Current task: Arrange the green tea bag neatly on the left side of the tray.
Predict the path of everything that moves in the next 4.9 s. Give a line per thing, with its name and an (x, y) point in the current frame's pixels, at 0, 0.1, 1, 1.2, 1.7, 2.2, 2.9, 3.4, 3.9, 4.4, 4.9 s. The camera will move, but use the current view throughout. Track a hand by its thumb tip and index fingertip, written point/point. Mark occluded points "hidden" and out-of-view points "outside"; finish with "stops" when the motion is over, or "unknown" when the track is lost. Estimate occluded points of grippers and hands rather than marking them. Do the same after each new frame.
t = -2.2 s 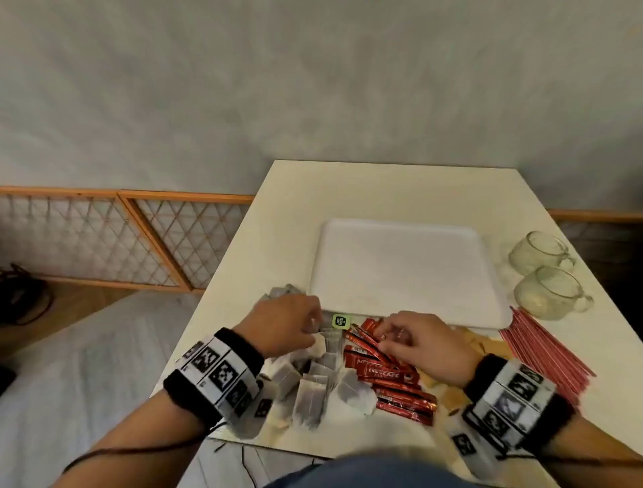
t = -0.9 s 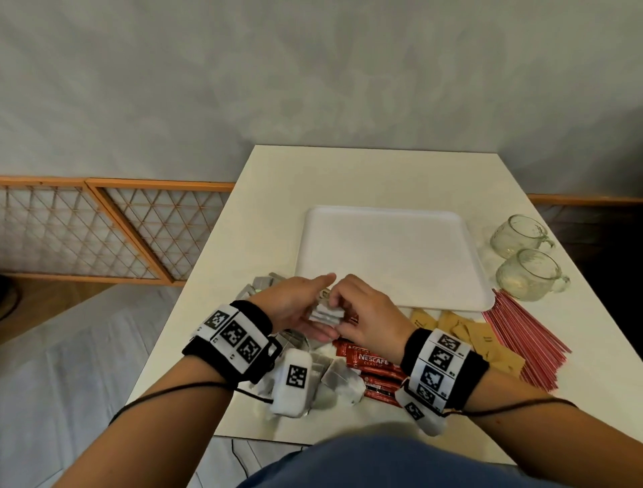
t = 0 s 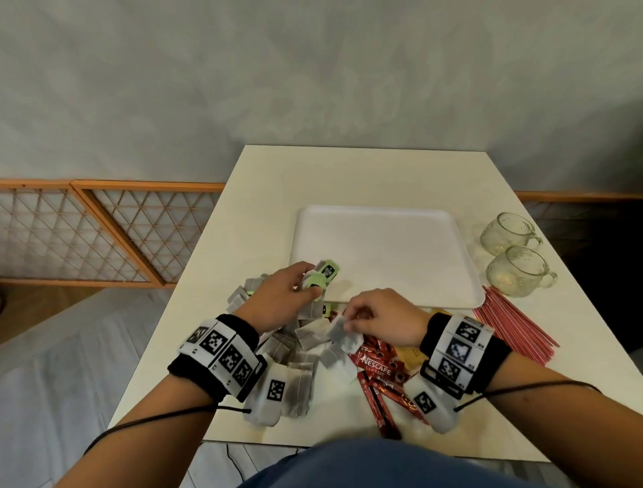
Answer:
green-tagged tea bag: hidden hidden (348, 246) (345, 235) (313, 209) (309, 204) (305, 201) stops
green-tagged tea bag: hidden hidden hidden hidden hidden hidden (310, 199) (329, 212) (320, 215) (316, 204) (316, 204)
green-tagged tea bag: hidden hidden hidden hidden hidden hidden hidden hidden hidden (310, 220) (323, 214)
bunch of green-tagged tea bags: (318, 280) (320, 271) (336, 241) (329, 233) (287, 206) (291, 207) (305, 212) (293, 216) (293, 215) (303, 212) (309, 211)
left hand: (322, 288)/(324, 276) (322, 278)/(325, 263) (342, 245)/(338, 237) (335, 235)/(334, 229) (294, 208)/(291, 207) (297, 208)/(294, 208) (310, 207)/(312, 205) (298, 209)/(299, 211) (298, 207)/(298, 210) (320, 211)/(310, 209) (314, 214)/(316, 204)
right hand: (342, 327)/(342, 324) (350, 307)/(349, 304) (357, 229)/(354, 241) (350, 229)/(349, 230) (321, 205)/(320, 209) (315, 200)/(315, 202) (317, 193)/(317, 197) (334, 202)/(335, 202) (325, 206)/(325, 207) (314, 208)/(315, 213) (327, 206)/(327, 206)

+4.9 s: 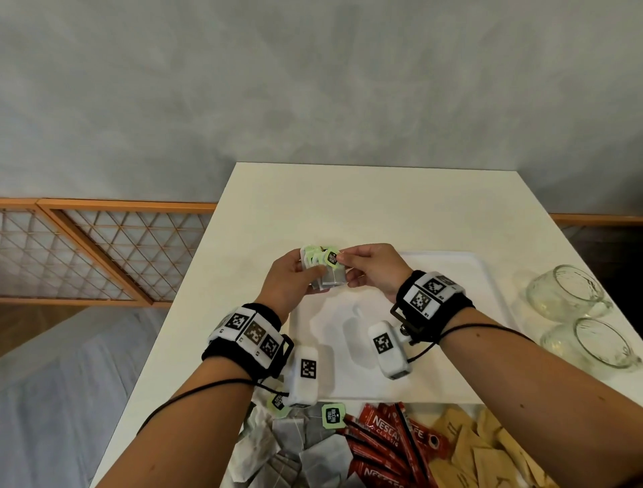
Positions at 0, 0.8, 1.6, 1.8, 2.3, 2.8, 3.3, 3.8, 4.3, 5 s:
green-tagged tea bag: (333, 269) (343, 258) hidden hidden hidden hidden (345, 250) stops
green-tagged tea bag: hidden (317, 272) (302, 263) (302, 265) (312, 265) (309, 270) stops
green-tagged tea bag: hidden hidden hidden hidden hidden (304, 270) (334, 272) (327, 274) stops
green-tagged tea bag: hidden hidden hidden hidden hidden hidden (283, 258) (294, 263) (350, 270) (349, 270)
bunch of green-tagged tea bags: (315, 266) (306, 264) (278, 260) (284, 265) (268, 261) (289, 258) hidden hidden hidden hidden
left hand: (322, 270)/(325, 256) (311, 267)/(308, 261) (284, 258)/(283, 257) (288, 259)/(292, 262) (266, 254)/(269, 256) (298, 264)/(293, 257) (276, 250)/(285, 256) (288, 254)/(289, 257) (292, 261)/(292, 261) (303, 259)/(295, 267)
right hand: (338, 259)/(337, 257) (351, 251)/(350, 245) (313, 255)/(315, 255) (312, 252)/(311, 252) (321, 255)/(316, 250) (301, 249)/(306, 251) (334, 261)/(337, 258) (322, 243)/(326, 244) (356, 258)/(356, 265) (353, 261)/(355, 258)

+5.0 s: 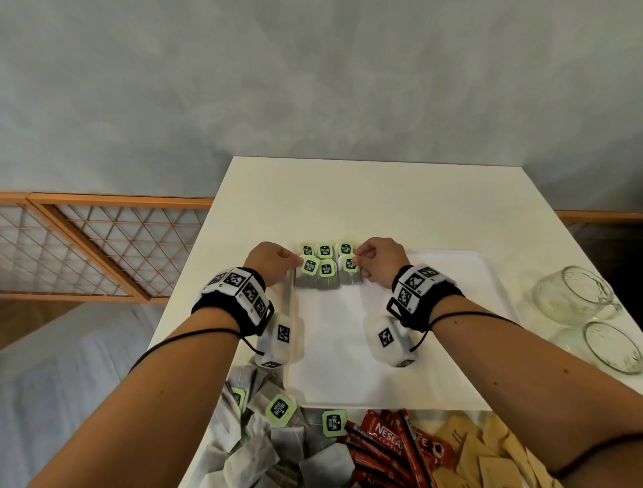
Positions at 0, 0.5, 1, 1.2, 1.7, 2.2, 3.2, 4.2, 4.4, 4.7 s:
green-tagged tea bag: hidden hidden hidden hidden hidden hidden (350, 420) (358, 343) (350, 300) (309, 291)
green-tagged tea bag: hidden hidden hidden hidden hidden hidden hidden (326, 367) (304, 328) (297, 328)
bunch of grey tea bags: hidden hidden hidden hidden (298, 428) (318, 444) (325, 414) (303, 364) (282, 332) (276, 331)
left hand: (302, 258)/(294, 266) (315, 290)/(304, 266) (299, 421)/(308, 384) (282, 464)/(303, 403) (301, 449)/(298, 408) (337, 465)/(342, 423) (328, 391)/(336, 378) (336, 389)/(325, 334) (311, 350)/(298, 306) (301, 347)/(290, 309)
right hand: (354, 260)/(356, 258) (350, 269)/(363, 259) (336, 409)/(336, 389) outside/(322, 445) (338, 475)/(338, 453) (329, 471)/(341, 438) (363, 415)/(358, 409) (360, 326)/(358, 314) (353, 288)/(358, 282) (318, 290)/(320, 284)

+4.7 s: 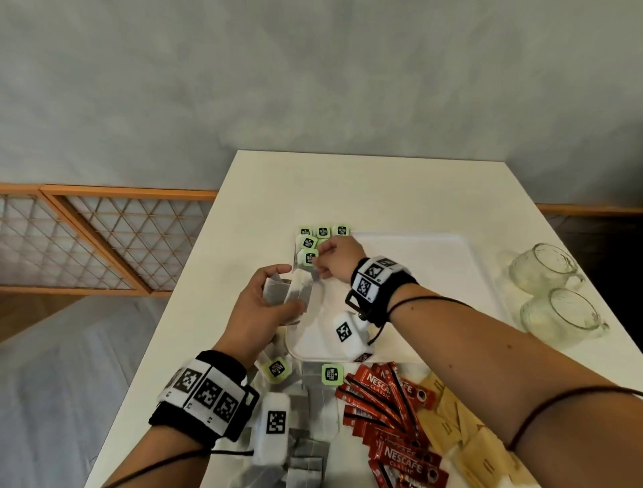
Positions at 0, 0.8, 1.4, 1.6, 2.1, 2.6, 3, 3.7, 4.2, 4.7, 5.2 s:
green-tagged tea bag: (298, 289) (313, 273) (341, 269) (344, 258) (315, 260) (338, 253) (326, 259) stops
green-tagged tea bag: hidden hidden hidden hidden hidden hidden hidden (312, 271) (339, 262) (341, 274) (350, 294)
bunch of grey tea bags: (280, 291) (288, 284) (293, 272) (278, 277) (296, 270) (277, 264) (274, 266) (295, 258) (283, 270) (324, 273) (319, 288)
left hand: (302, 305)/(292, 272) (316, 295)/(303, 262) (319, 270)/(310, 255) (300, 274)/(293, 262) (316, 264)/(312, 261) (296, 258)/(296, 253) (291, 258)/(291, 253) (312, 244)/(306, 237) (300, 255)/(295, 254) (345, 272)/(344, 269) (334, 272)/(337, 279)
right hand: (316, 263)/(319, 257) (319, 262)/(322, 267) (345, 255)/(346, 260) (348, 247)/(349, 250) (321, 233)/(319, 255) (341, 245)/(343, 244) (332, 255)/(336, 250) (324, 274)/(324, 276) (350, 262)/(359, 269) (351, 266)/(354, 275) (357, 286)/(348, 280)

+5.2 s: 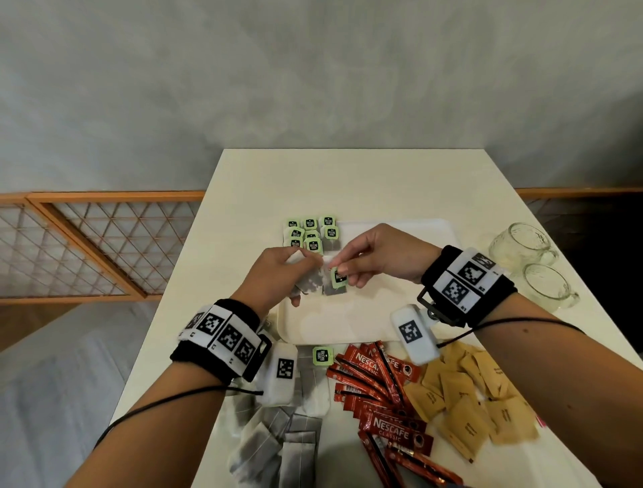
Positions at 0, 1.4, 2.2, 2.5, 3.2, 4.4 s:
green-tagged tea bag: (335, 278) (331, 244) hidden hidden hidden hidden
green-tagged tea bag: hidden hidden (296, 255) (301, 255) (320, 268) (293, 261)
bunch of grey tea bags: (305, 274) (281, 266) (287, 264) (292, 266) hidden hidden
left hand: (318, 258)/(322, 265) (280, 250)/(288, 250) (290, 259)/(289, 240) (299, 252)/(302, 243) (318, 251)/(318, 250) (261, 260)/(270, 251)
right hand: (341, 270)/(332, 265) (335, 235)/(333, 234) (304, 232)/(305, 235) (318, 237)/(309, 231) (324, 252)/(322, 250) (298, 253)/(296, 248)

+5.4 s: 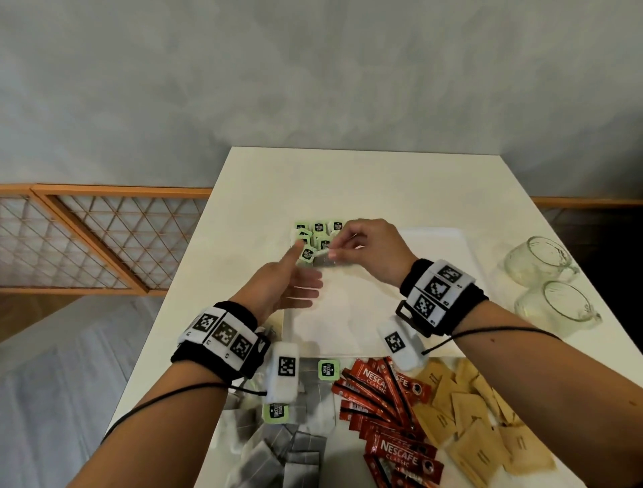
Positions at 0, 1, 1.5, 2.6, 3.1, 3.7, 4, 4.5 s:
green-tagged tea bag: hidden (342, 241) (343, 248) (341, 255) stops
pair of grey tea bags: hidden hidden hidden (260, 335) (265, 335) (278, 304) (311, 307) (312, 300)
green-tagged tea bag: hidden hidden hidden hidden hidden (318, 310) (338, 295) (362, 287)
left hand: (306, 243)/(320, 276) (305, 272)/(285, 258) (303, 274)/(292, 260) (271, 375)/(262, 304) (264, 361)/(261, 336) (294, 317)/(291, 297) (340, 309)/(346, 290) (328, 305)/(323, 282)
right hand: (329, 256)/(335, 249) (336, 257)/(340, 257) (348, 253)/(353, 252) (272, 361)/(280, 334) (272, 384)/(287, 357) (318, 338)/(323, 316) (337, 311)/(339, 295) (368, 290)/(355, 282)

